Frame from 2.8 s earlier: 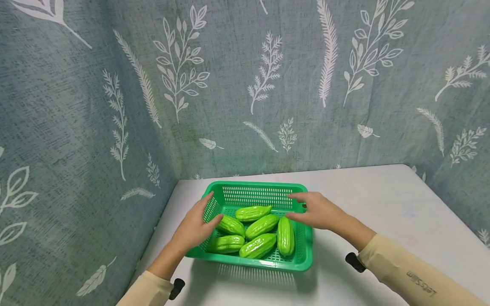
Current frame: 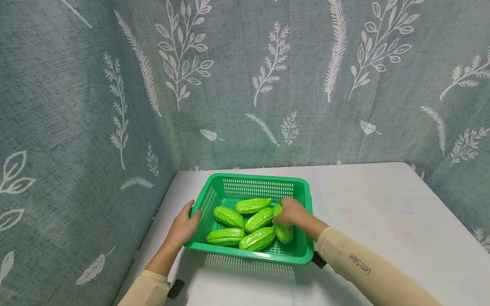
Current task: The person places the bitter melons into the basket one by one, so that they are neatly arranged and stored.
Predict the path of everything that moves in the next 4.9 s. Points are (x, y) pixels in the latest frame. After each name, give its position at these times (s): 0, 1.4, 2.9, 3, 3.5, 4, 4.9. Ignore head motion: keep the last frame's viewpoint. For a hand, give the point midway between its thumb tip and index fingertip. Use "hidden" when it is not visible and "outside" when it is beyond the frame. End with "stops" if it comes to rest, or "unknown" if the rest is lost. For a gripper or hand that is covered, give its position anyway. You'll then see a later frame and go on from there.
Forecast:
green bitter melon: (283, 224) (327, 179) (359, 214) stops
right hand: (270, 215) (316, 167) (351, 202) (351, 200) (334, 178) (291, 169) (254, 188)

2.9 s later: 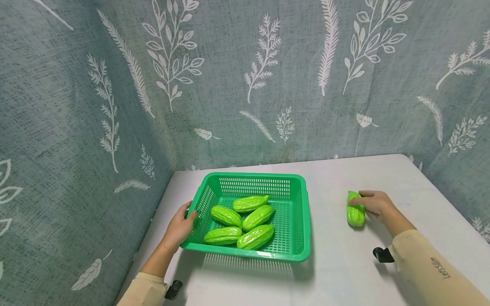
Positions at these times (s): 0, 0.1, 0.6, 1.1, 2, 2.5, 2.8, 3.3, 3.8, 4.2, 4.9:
green bitter melon: (250, 203) (250, 203) (250, 203) (250, 203) (250, 203) (250, 203) (249, 203) (248, 199) (247, 198) (245, 189) (253, 160)
right hand: (347, 197) (348, 195) (330, 173) (285, 166) (249, 187) (248, 187) (249, 193) (248, 199) (247, 197) (245, 190) (254, 163)

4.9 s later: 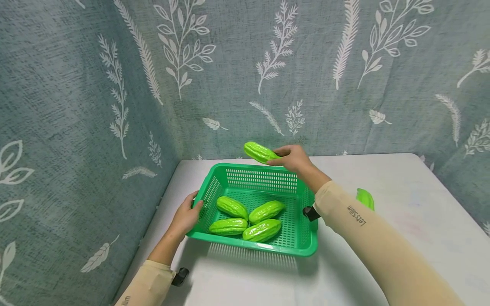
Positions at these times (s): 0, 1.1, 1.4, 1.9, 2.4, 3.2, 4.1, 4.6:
green bitter melon: (263, 154) (332, 152) (360, 158) (396, 183) (402, 204) (398, 208) stops
right hand: (264, 157) (331, 155) (359, 163) (393, 189) (401, 211) (410, 205) (357, 167) (309, 164)

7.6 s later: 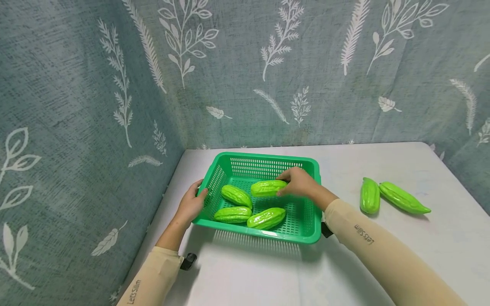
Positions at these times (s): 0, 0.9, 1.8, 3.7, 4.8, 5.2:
green bitter melon: (270, 188) (284, 163) (309, 144) (446, 185) (446, 200) (446, 200)
right hand: (270, 186) (284, 163) (308, 144) (444, 189) (463, 190) (435, 149)

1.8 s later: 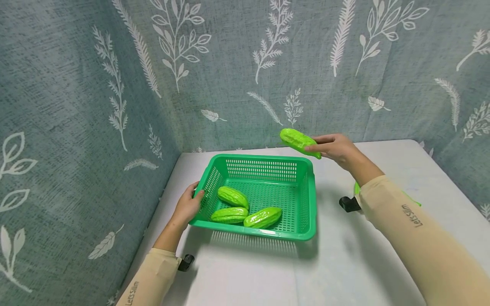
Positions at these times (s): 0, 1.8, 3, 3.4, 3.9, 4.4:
green bitter melon: (300, 143) (432, 179) (431, 193) stops
right hand: (301, 144) (433, 184) (450, 185) (421, 146) (382, 135) (335, 144)

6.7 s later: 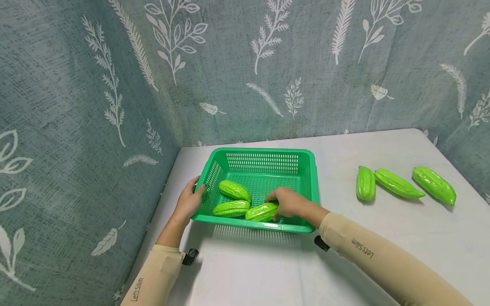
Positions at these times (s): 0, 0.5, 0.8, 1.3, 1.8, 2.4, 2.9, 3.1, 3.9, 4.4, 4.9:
green bitter melon: (263, 212) (265, 199) (267, 181) (285, 150) (324, 138) (339, 166) (335, 175) (336, 179) (338, 182) (335, 186) (335, 186)
right hand: (263, 211) (263, 198) (265, 180) (282, 150) (320, 139) (332, 166) (329, 175) (329, 179) (330, 171) (331, 135) (275, 147)

